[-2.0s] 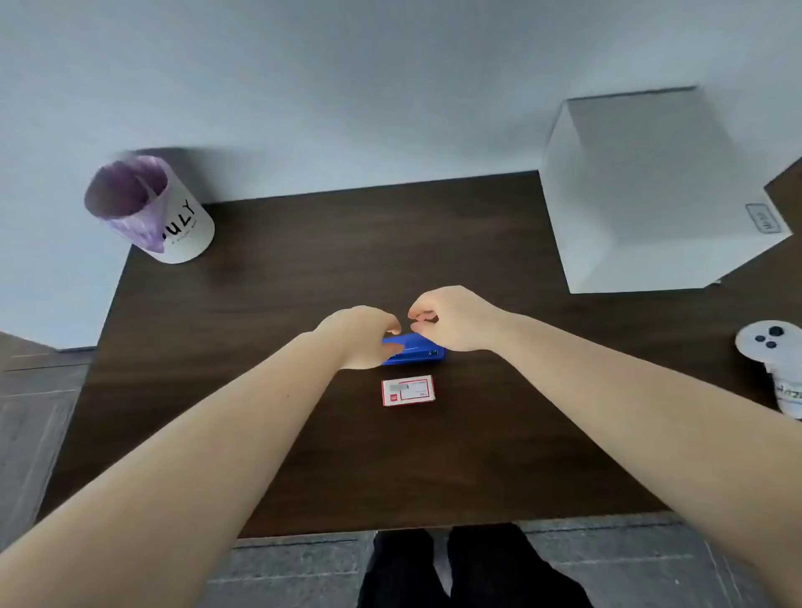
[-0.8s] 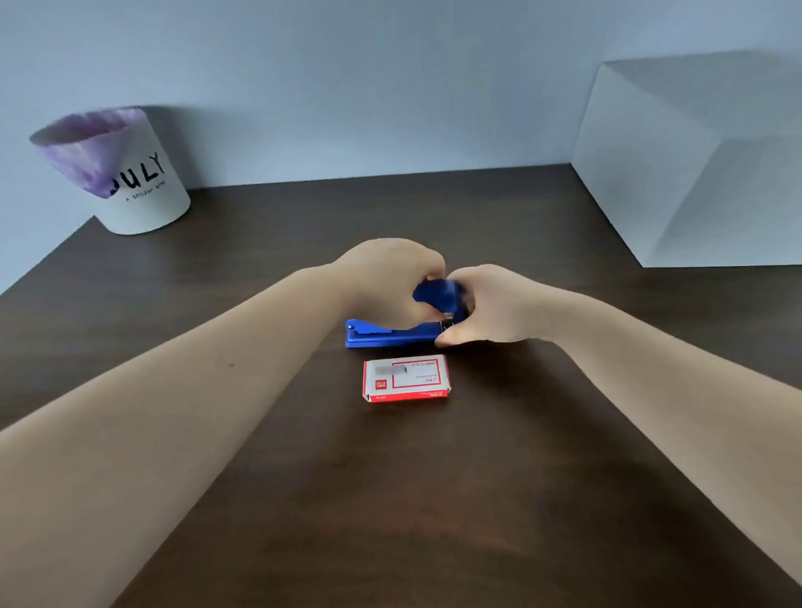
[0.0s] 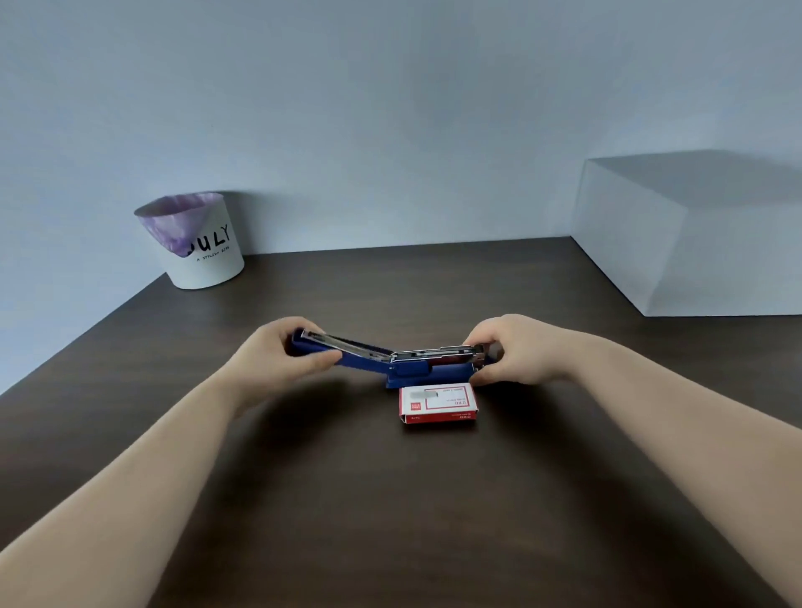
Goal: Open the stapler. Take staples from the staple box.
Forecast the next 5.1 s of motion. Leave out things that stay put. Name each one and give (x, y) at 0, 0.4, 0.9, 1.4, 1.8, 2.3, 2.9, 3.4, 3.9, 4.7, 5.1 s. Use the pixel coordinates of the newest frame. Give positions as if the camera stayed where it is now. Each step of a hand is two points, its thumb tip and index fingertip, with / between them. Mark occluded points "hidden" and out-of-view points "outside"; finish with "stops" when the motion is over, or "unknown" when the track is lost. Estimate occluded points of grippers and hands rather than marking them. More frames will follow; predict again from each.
blue stapler: (407, 366) (408, 369) (419, 382) stops
red and white staple box: (437, 402) (437, 402) (437, 402) (434, 384) (414, 370) (408, 366) (421, 362) (433, 353) (449, 354) (434, 334) (403, 332)
left hand: (340, 355)/(332, 347) (344, 384)/(331, 370) (440, 406)/(432, 373) (453, 401)/(437, 368) (426, 388)/(417, 358) (418, 382)/(411, 356) (432, 377)/(431, 350) (451, 374)/(450, 341) (467, 381)/(472, 343) (453, 356)/(441, 317) (416, 354)/(403, 316)
right hand: (470, 379)/(464, 367) (469, 380)/(461, 362) (458, 370)/(457, 353) (451, 371)/(444, 371) (457, 376)/(439, 351) (444, 388)/(437, 353) (465, 394)/(460, 372) (466, 373)/(451, 363) (467, 354)/(437, 356) (463, 354)/(443, 357) (494, 344)/(480, 351)

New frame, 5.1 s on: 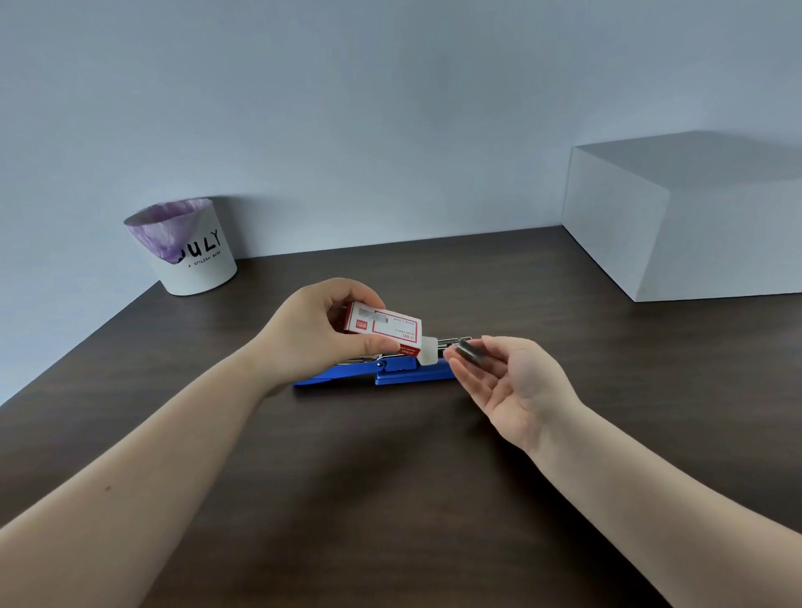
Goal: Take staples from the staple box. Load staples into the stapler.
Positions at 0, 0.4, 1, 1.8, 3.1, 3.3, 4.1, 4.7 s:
red and white staple box: (385, 328) (387, 342) (395, 358) (396, 361) (401, 407) stops
strip of metal staples: (469, 352) hidden hidden hidden (439, 308) (450, 309) (436, 326) (446, 330)
left hand: (397, 350)/(385, 313) (396, 364)/(382, 330) (403, 383)/(387, 347) (401, 383)/(393, 348) (387, 383)/(382, 365) (347, 358)/(343, 351) (336, 380)/(330, 351) (332, 379)/(330, 357)
right hand: (478, 337)/(465, 345) (442, 344)/(421, 354) (438, 347)/(425, 356) (429, 346)/(410, 341) (442, 311)/(431, 307) (450, 318)/(441, 305) (434, 336)/(422, 312) (431, 335)/(424, 309)

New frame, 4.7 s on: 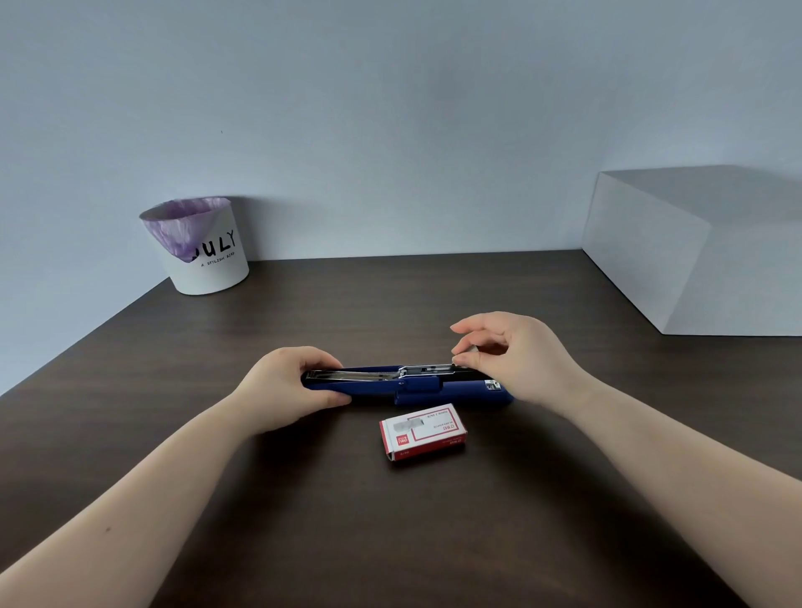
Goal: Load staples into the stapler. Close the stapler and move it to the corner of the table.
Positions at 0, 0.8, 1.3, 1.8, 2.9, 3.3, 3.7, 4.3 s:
blue stapler: (417, 386) (415, 384) (415, 384) (416, 384) (418, 383) (425, 382) (420, 381) (473, 381)
strip of metal staples: (472, 352) (460, 364) (461, 365) (460, 365) hidden hidden hidden hidden
left hand: (349, 396)/(348, 372) (349, 397)/(345, 373) (350, 397)/(345, 374) (350, 397)/(347, 373) (348, 398)/(346, 376) (349, 376)/(345, 348) (395, 334)/(380, 293) (495, 369)/(486, 339)
right hand: (457, 356)/(451, 329) (454, 366)/(450, 350) (457, 369)/(452, 347) (455, 362)/(452, 341) (449, 385)/(451, 378) (472, 381)/(458, 360) (470, 381)/(452, 361) (495, 395)/(486, 362)

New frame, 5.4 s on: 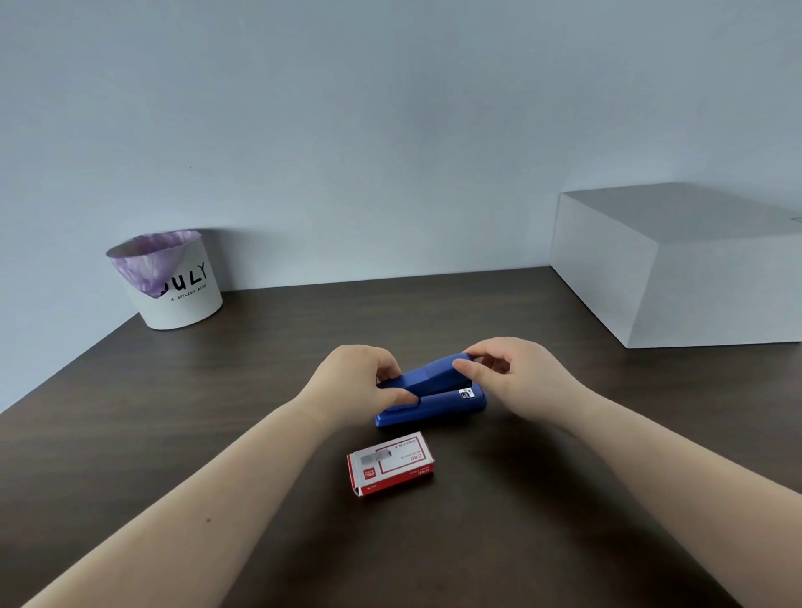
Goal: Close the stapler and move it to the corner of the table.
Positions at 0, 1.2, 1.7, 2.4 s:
blue stapler: (430, 390) (486, 338) (515, 291) (542, 260)
left hand: (419, 390)/(404, 372) (395, 338)/(386, 348) (451, 320)/(442, 329) (481, 310)/(470, 314)
right hand: (458, 360)/(458, 356) (486, 316)/(490, 315) (522, 288)/(525, 289) (551, 265)/(551, 257)

